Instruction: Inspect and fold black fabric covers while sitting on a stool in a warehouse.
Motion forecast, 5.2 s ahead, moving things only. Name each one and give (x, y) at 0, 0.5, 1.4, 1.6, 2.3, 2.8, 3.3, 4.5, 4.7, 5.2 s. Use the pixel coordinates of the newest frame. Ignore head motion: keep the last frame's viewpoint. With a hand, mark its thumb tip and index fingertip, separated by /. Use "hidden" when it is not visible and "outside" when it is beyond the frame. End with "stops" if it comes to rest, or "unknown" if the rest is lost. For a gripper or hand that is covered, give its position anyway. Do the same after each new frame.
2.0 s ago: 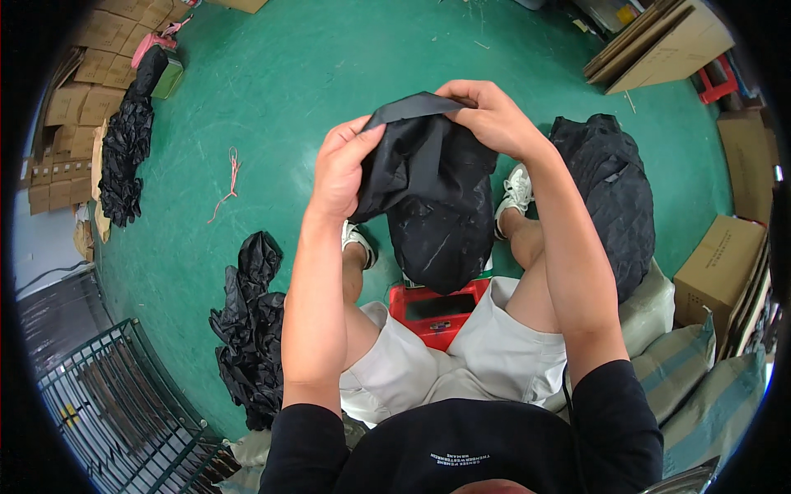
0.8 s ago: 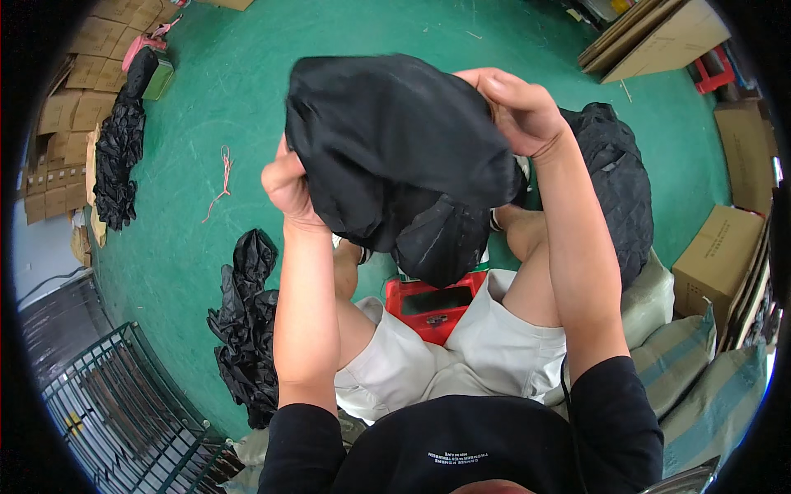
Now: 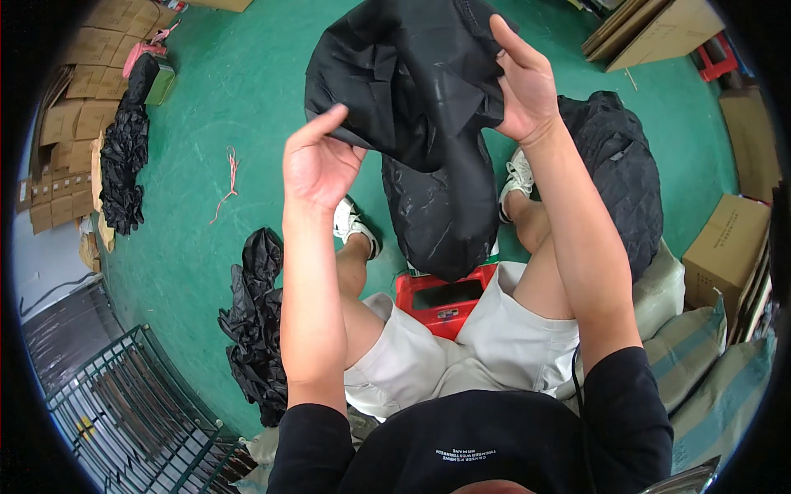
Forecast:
black fabric cover: (408, 80) (405, 84) (406, 92) (417, 90) (429, 94) (413, 76) (436, 183) (433, 176) stops
left hand: (318, 104)/(342, 82) (289, 133)/(292, 83) (267, 123)/(291, 92) (261, 112)/(288, 87) (341, 85)/(350, 83) (343, 79)/(353, 76) (403, 202)/(403, 213) (356, 166)/(345, 164) (255, 195)/(258, 195) (317, 308)/(317, 315)
right hand: (500, 25)/(444, 21) (531, 35)/(473, 26) (496, 43)/(472, 48) (515, 29)/(489, 29) (486, 42)/(476, 42) (482, 64)/(477, 58) (488, 196)/(500, 186) (461, 174)/(470, 162) (462, 158)/(459, 143) (473, 162)/(469, 151)

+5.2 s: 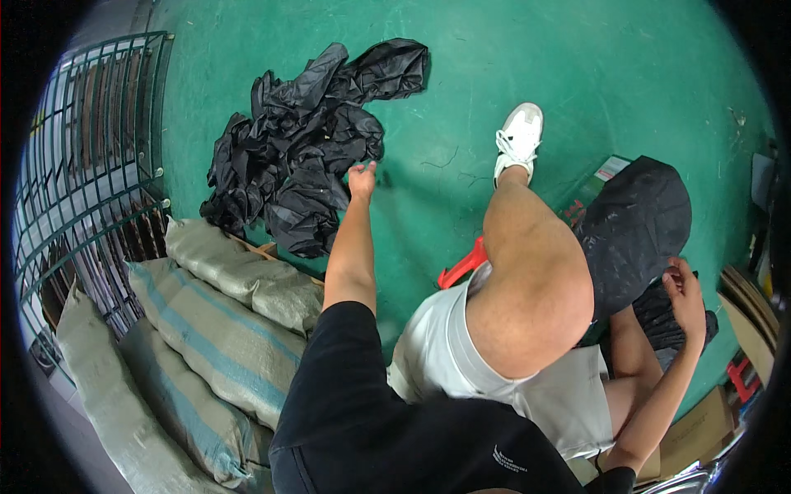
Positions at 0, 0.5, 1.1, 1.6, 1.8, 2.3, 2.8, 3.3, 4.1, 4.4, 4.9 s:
black fabric cover: hidden hidden hidden hidden hidden hidden hidden hidden (418, 84) (432, 69) (766, 307)
bunch of crumpled black fabric covers: (319, 136) (330, 129) (322, 147) (325, 139) (331, 141) (352, 151) (384, 182) (390, 195) (666, 238) stops
left hand: (374, 163)/(364, 166) (376, 147)/(367, 158) (313, 203)/(272, 218) (311, 162)/(297, 146) (333, 167)/(324, 156) (317, 123)/(291, 92) (406, 217)/(405, 198) (334, 206)/(312, 201) (417, 125)/(402, 122) (433, 94)/(429, 111) unknown
right hand: (668, 275)/(671, 261) (667, 274)/(670, 260) (684, 272)/(685, 263) (677, 278)/(680, 267) (673, 273)/(676, 262) (693, 279)/(695, 263) (672, 278)/(675, 267) (670, 284)/(672, 274) (665, 284)/(668, 266) (666, 298)/(673, 276) (706, 277)/(728, 240)

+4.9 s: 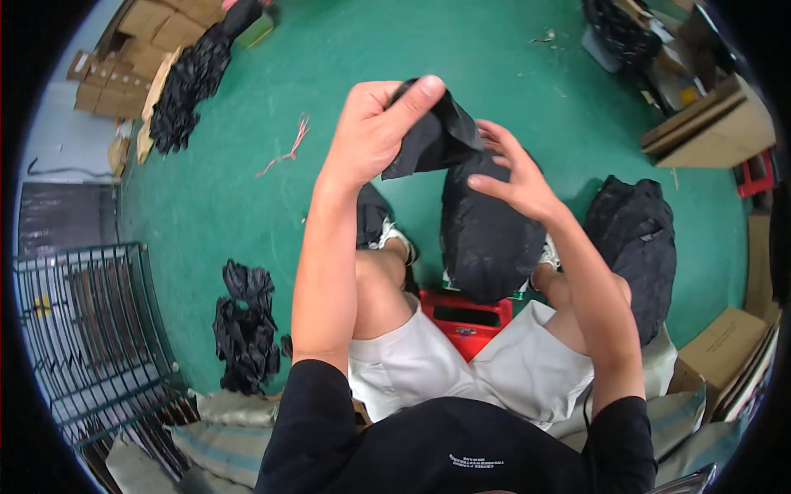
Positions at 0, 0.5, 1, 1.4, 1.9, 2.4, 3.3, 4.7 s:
black fabric cover: (433, 130) (510, 134) (535, 121) (545, 109) (499, 126) (492, 136) (520, 140) (532, 143)
left hand: (425, 81)/(411, 123) (466, 81)/(459, 89) (476, 96)/(441, 90) (508, 147)/(517, 165) (445, 108)/(466, 108) (472, 81)/(505, 92) (483, 111)/(481, 103) (445, 96)/(470, 80)
right hand: (478, 173)/(480, 135) (557, 122)/(559, 123) (590, 113)/(571, 102) (582, 112)/(555, 93) (550, 124)/(525, 110) (536, 127)/(551, 114) (570, 122)/(561, 117) (646, 145)/(593, 110)

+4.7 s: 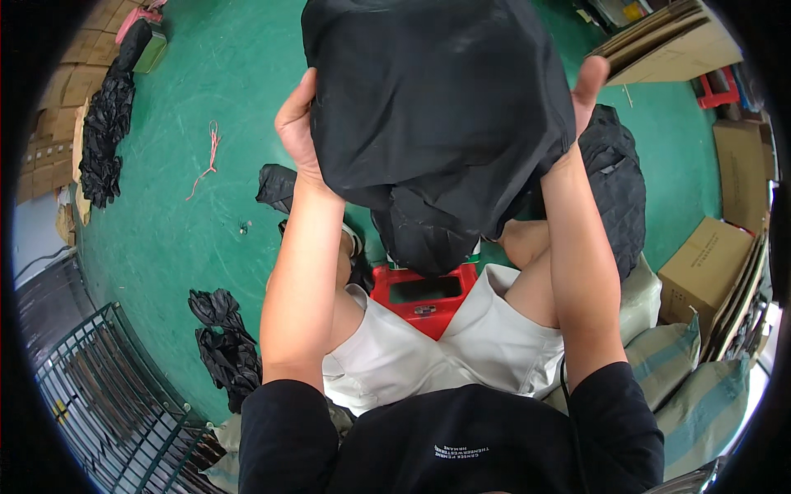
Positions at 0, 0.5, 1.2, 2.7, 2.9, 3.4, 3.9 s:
black fabric cover: (435, 105) (463, 91) (453, 138) (439, 96) (424, 102) (415, 84) (408, 89)
left hand: (308, 82)/(331, 51) (366, 95)/(393, 46) (345, 84)/(406, 52) (324, 69)/(363, 61) (307, 66)/(347, 61) (312, 87)/(339, 60) (335, 77)/(349, 59)
right hand: (595, 77)/(515, 43) (591, 63)/(527, 37) (550, 124)/(473, 70) (577, 51)/(527, 36) (559, 40)/(494, 40) (515, 56)/(485, 48) (484, 56)/(472, 58)

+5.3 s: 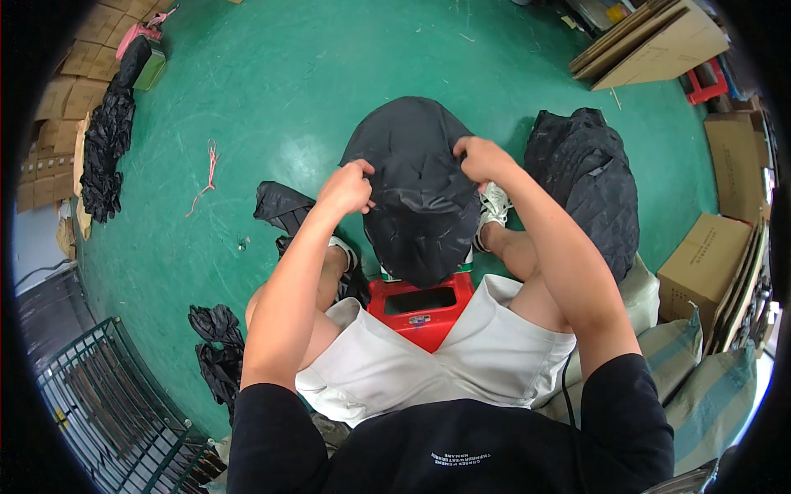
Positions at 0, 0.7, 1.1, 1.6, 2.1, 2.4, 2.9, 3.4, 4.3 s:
black fabric cover: (410, 154) (408, 178) (409, 185) (447, 177) (465, 163) (477, 160) (406, 225) stops
black fabric cover: hidden hidden hidden hidden hidden hidden hidden (299, 242) (407, 117)
left hand: (363, 183)/(369, 173) (384, 232)/(394, 222) (384, 259)/(384, 252) (429, 270)/(426, 252) (423, 282)/(427, 276) (429, 287)/(431, 281) (423, 279)/(414, 283) (325, 237)/(300, 231) (356, 152)/(365, 164)
right hand: (473, 162)/(469, 156) (476, 231)/(480, 236) (469, 247)/(475, 252) (435, 176)/(437, 163) (439, 171)/(431, 161) (439, 170)/(434, 158) (442, 173)/(441, 159) (451, 178)/(449, 157) (399, 169)/(400, 144)

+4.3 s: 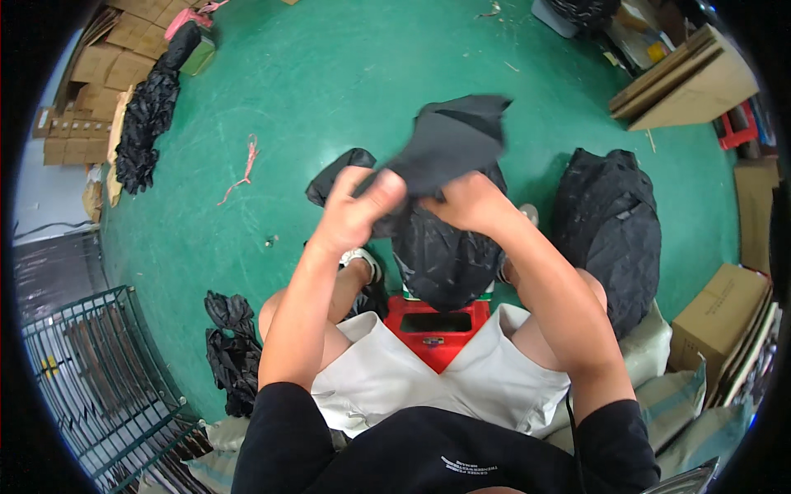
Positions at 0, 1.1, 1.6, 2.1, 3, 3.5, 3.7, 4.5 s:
black fabric cover: (442, 146) (506, 174) (515, 186) (488, 182) (407, 184) (414, 182) (425, 189) (444, 166)
left hand: (391, 176)/(398, 188) (472, 255)/(476, 222) (439, 145)/(447, 144) (418, 141)/(427, 125) (393, 131)/(420, 142) (375, 136)/(383, 152) (358, 120)/(388, 139) (315, 141)/(359, 117)
right hand: (430, 195)/(433, 170) (536, 102)/(502, 103) (544, 128)/(542, 146) (514, 147)/(523, 150) (442, 172)/(434, 140) (465, 147)/(457, 159) (456, 172)/(452, 182) (522, 119)/(509, 97)

